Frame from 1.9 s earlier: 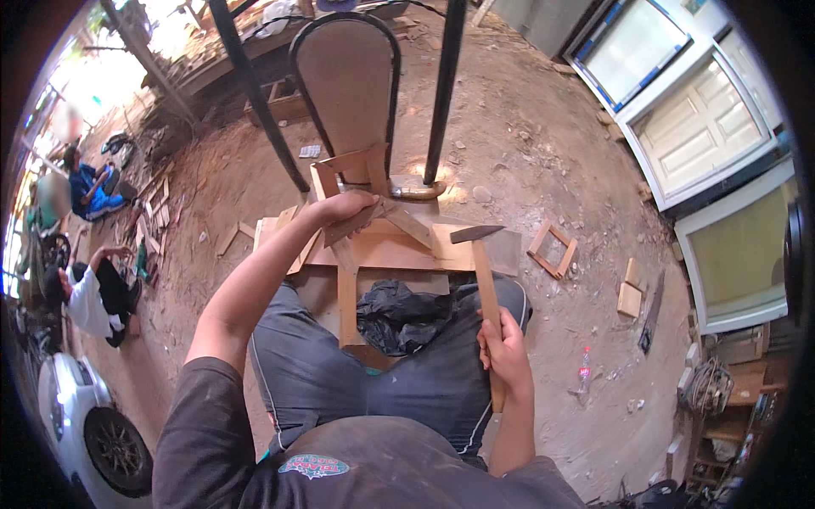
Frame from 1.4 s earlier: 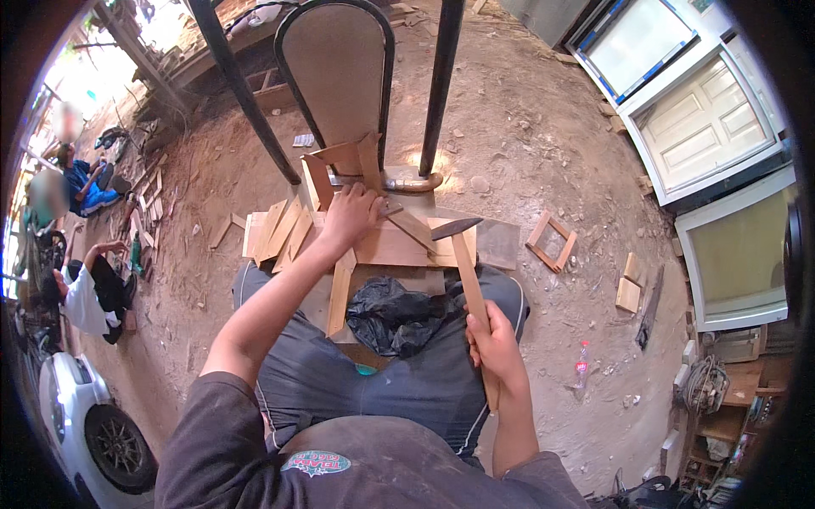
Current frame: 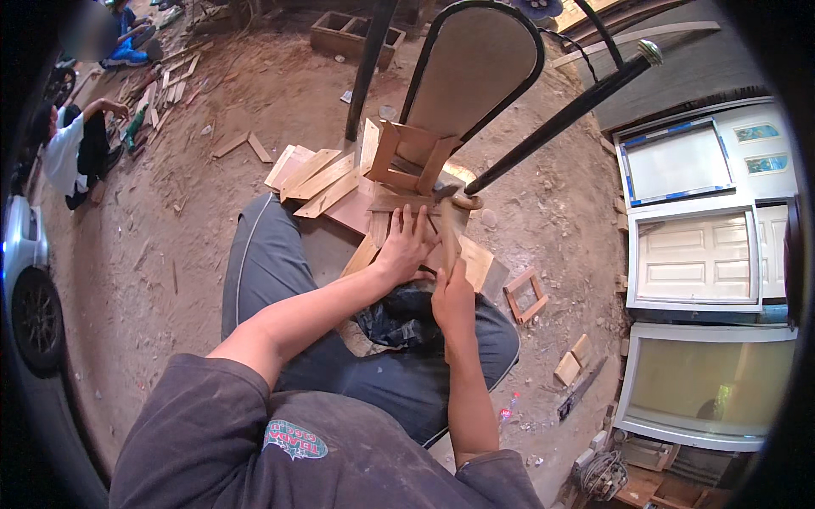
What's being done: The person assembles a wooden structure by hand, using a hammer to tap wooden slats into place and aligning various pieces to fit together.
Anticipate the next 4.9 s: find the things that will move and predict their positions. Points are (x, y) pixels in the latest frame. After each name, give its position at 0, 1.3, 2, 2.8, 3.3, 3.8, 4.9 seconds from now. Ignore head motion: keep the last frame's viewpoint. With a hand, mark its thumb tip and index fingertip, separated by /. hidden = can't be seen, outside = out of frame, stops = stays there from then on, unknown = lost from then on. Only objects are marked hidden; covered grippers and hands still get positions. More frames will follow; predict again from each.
wooden-handled hammer: (450, 248) (476, 250) (465, 250) (456, 246) (482, 252) (443, 254) (479, 265)
left hand: (429, 274)/(439, 232) (431, 270)/(438, 229) (403, 290)/(443, 279) (409, 293)/(453, 282) (410, 292)/(462, 280) (415, 292)/(462, 280) (447, 238)/(427, 186)
right hand: (446, 267)/(456, 259) (466, 264)/(469, 264) (460, 270)/(460, 269) (450, 271)/(461, 267) (462, 272)/(468, 273) (442, 274)/(449, 277) (469, 275)/(463, 282)

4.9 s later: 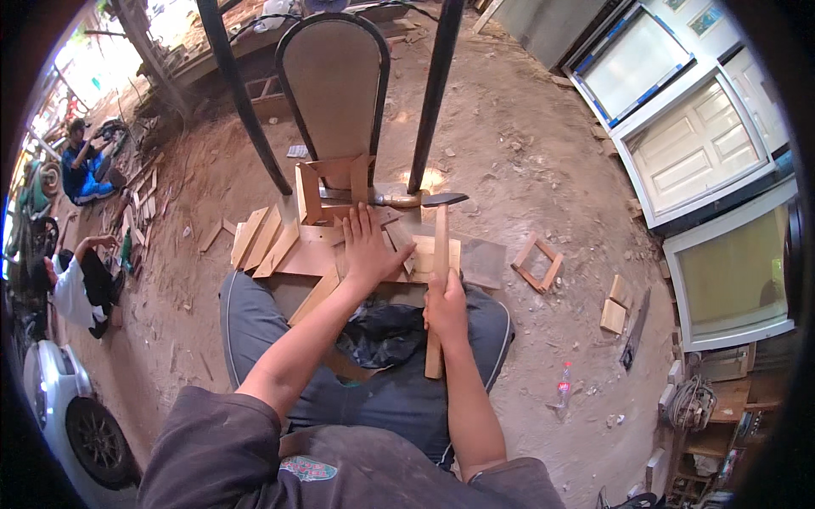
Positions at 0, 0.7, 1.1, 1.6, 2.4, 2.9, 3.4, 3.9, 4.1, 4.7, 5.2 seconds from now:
wooden-handled hammer: (441, 260) (423, 263) (416, 256) (448, 230) (441, 234) (450, 237) (475, 219) (456, 234) (453, 233) (455, 224) (455, 235)
right hand: (433, 273)/(432, 283) (419, 276)/(425, 279) (416, 277)/(428, 276) (457, 252)/(472, 249) (455, 246)/(459, 242) (458, 249)/(461, 244) (467, 239)/(472, 239) (459, 253)/(471, 256) (458, 253)/(470, 254) (463, 243)/(472, 243) (458, 249)/(472, 250)

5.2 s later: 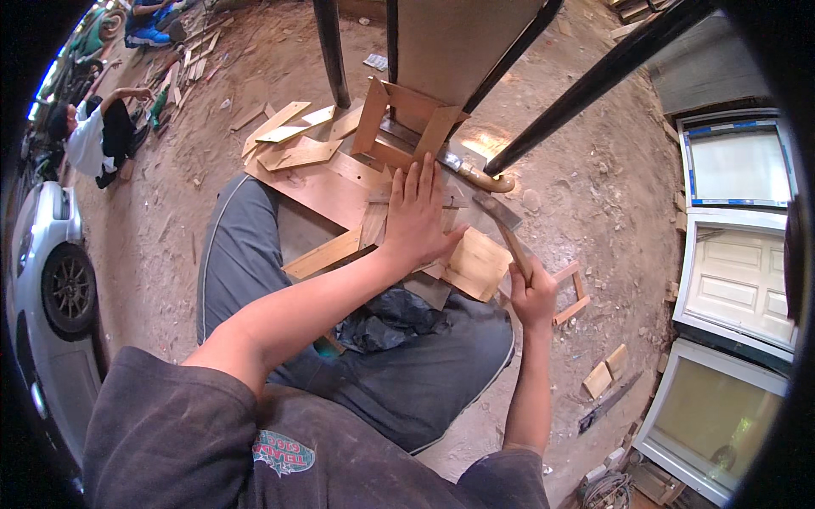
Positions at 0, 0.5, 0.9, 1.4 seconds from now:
wooden-handled hammer: (513, 246) (491, 240) (499, 238) (507, 242)

